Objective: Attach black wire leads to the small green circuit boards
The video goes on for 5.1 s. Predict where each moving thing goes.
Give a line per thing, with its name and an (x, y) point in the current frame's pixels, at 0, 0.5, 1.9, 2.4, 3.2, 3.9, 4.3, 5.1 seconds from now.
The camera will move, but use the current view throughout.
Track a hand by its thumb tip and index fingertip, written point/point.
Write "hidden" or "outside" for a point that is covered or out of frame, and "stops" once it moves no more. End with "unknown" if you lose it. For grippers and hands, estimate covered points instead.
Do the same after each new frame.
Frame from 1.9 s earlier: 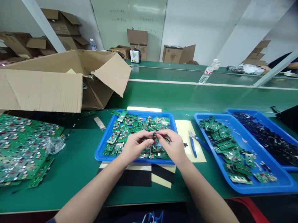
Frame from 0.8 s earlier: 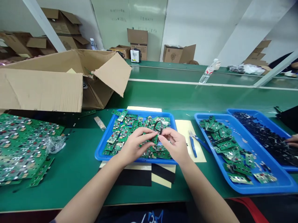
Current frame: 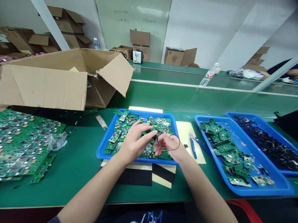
thin black flexible strip: (177, 141) (172, 149) (168, 123) (187, 113) (182, 110) (159, 139) (159, 141) (141, 133)
small green circuit board: (154, 136) (155, 137) (153, 148) (178, 135) hidden hidden hidden hidden
small green circuit board: hidden hidden hidden hidden (137, 128) (143, 136) (144, 136) (141, 137)
left hand: (148, 137)/(157, 134) (152, 138)/(157, 131) (161, 140)/(158, 149) (146, 129)/(148, 126) (139, 124)/(144, 120) (149, 131)/(148, 126) (154, 136)/(152, 135) (154, 142)/(152, 141)
right hand: (161, 134)/(156, 145) (157, 140)/(159, 147) (159, 137)/(164, 122) (182, 127)/(186, 114) (183, 122)/(185, 110) (157, 136)/(154, 133) (158, 141)/(154, 135) (175, 127)/(175, 119)

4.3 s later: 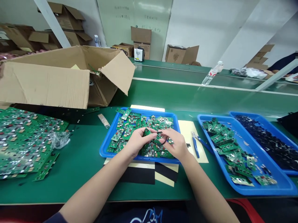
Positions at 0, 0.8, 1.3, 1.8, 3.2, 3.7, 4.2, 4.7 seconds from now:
thin black flexible strip: (162, 140) (145, 131) (163, 133) (158, 133) (160, 137) (161, 130) (163, 136) (164, 132)
small green circuit board: (147, 134) (145, 136) (151, 138) (153, 142) (157, 146) (154, 141) (157, 143) (159, 139)
left hand: (157, 135)/(155, 134) (158, 140)/(155, 139) (162, 142)/(161, 135) (160, 136)/(162, 139) (160, 140)/(167, 135) (157, 132)/(162, 130) (162, 138)/(163, 142) (158, 137)/(165, 129)
right hand: (161, 140)/(157, 133) (178, 126)/(178, 118) (164, 135)/(163, 135) (164, 137)/(162, 140) (162, 139)/(164, 145) (165, 134)/(161, 132) (180, 129)/(183, 118) (163, 136)/(163, 137)

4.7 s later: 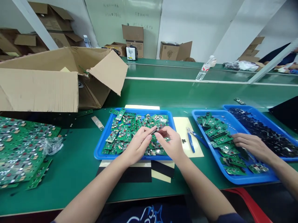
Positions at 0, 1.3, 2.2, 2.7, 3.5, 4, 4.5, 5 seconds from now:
thin black flexible strip: (157, 130) (166, 148) (153, 129) (154, 133) (160, 130) (163, 133) (163, 144) (154, 133)
left hand: (151, 136)/(159, 127) (149, 136)/(154, 126) (151, 136)/(155, 128) (153, 138)/(157, 131) (154, 141)/(157, 133) (150, 136)/(152, 128) (149, 136)/(154, 130) (150, 138)/(156, 127)
right hand: (156, 134)/(157, 136) (154, 139)/(157, 142) (152, 136)/(155, 138) (157, 133)/(158, 135) (158, 135)/(158, 138) (159, 138)/(155, 139) (155, 137)/(157, 142) (153, 140)/(158, 143)

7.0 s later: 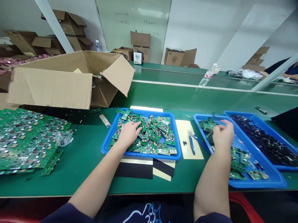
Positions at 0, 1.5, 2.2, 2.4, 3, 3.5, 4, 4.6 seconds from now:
thin black flexible strip: (217, 119) (158, 131) (159, 133) (158, 130) (155, 138) (154, 135) (154, 135) (154, 129)
small green circuit board: hidden (149, 134) (149, 135) (147, 135) (144, 138) (148, 144) (148, 144) (148, 139)
left hand: (140, 127)/(140, 122) (153, 133)/(156, 131) (158, 137)/(157, 137) (156, 134)/(157, 130) (149, 131)/(154, 129) (155, 137)/(161, 136) (156, 135)/(161, 135) (153, 128)/(156, 132)
right hand: (215, 128)/(219, 120) (161, 132)/(161, 125) (160, 133)/(157, 126) (159, 131)/(156, 133) (159, 134)/(159, 142) (156, 139)/(157, 146) (155, 138)/(158, 146) (157, 135)/(159, 122)

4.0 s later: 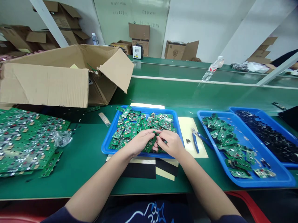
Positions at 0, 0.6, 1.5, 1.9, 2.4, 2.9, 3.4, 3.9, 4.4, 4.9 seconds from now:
thin black flexible strip: (156, 133) (156, 128) (153, 121) (164, 125) (167, 130) (160, 132) (162, 138) (160, 130) (159, 128) (162, 130)
small green circuit board: (150, 143) (149, 138) (149, 132) (156, 132) (156, 132) (156, 131) (158, 133) (158, 136) stops
left hand: (158, 134)/(164, 134) (156, 126)/(159, 130) (153, 125)/(157, 125) (159, 135)/(162, 125) (159, 135)/(161, 127) (154, 131)/(159, 124) (159, 137)/(159, 129) (160, 137)/(162, 128) (157, 134)/(162, 125) (160, 136)/(165, 128)
right hand: (158, 137)/(160, 145) (159, 134)/(161, 120) (174, 127)/(174, 119) (164, 131)/(163, 132) (164, 133)/(160, 133) (163, 131)/(159, 138) (159, 137)/(163, 143) (159, 132)/(162, 136) (162, 131)/(160, 128) (167, 129)/(164, 130)

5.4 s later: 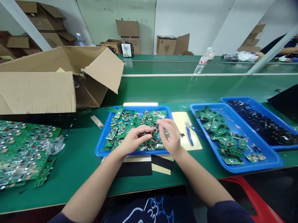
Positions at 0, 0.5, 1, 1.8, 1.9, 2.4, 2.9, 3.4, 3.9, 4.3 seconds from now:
small green circuit board: (151, 136) (152, 134) (154, 133) (148, 131) (148, 129) (151, 133) (150, 133) (149, 140) (149, 138) (153, 140)
left hand: (153, 136)/(157, 131) (152, 136)/(157, 128) (153, 137)/(158, 128) (148, 131)/(151, 123) (147, 130)/(150, 121) (149, 132)/(153, 124) (151, 134)/(152, 127) (153, 135)/(154, 131) (152, 131)/(156, 136) (155, 132)/(156, 135)
right hand: (161, 128)/(157, 122) (158, 128)/(157, 132) (158, 127)/(158, 130) (155, 133)/(150, 128) (154, 132)/(150, 124) (152, 131)/(154, 136) (151, 132)/(155, 137) (151, 134)/(155, 136) (157, 129)/(158, 123) (156, 131)/(152, 127)

